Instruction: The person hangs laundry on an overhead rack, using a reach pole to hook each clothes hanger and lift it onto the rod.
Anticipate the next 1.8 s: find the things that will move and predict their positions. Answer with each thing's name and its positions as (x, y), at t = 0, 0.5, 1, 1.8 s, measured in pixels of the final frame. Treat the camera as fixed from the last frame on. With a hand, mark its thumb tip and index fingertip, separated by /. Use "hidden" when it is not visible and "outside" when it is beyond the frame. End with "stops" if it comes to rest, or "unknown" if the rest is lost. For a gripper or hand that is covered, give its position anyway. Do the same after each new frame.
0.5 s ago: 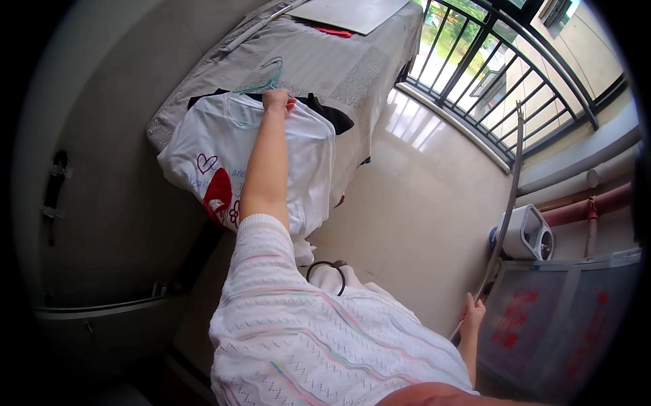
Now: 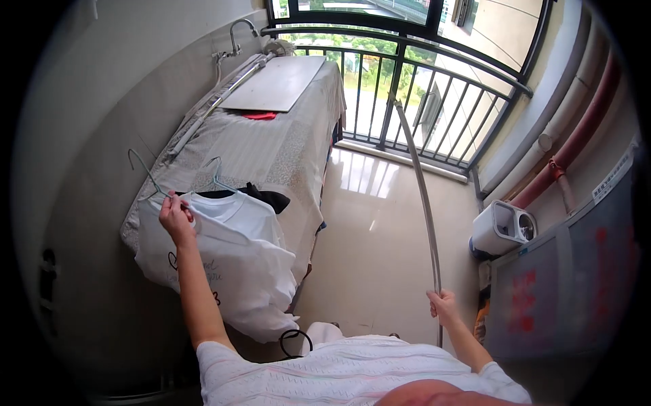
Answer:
white printed T-shirt on a green hanger: (219, 266) (274, 395) (447, 392) (516, 217)
metal reach pole: (426, 208) (428, 204) (441, 204) (479, 193)
left hand: (173, 193)/(179, 191) (109, 346)/(107, 315) (623, 229)/(570, 171) (550, 89)/(545, 88)
right hand: (429, 292)/(434, 299) (457, 293)/(461, 295) (484, 307)/(494, 309) (500, 302)/(509, 308)

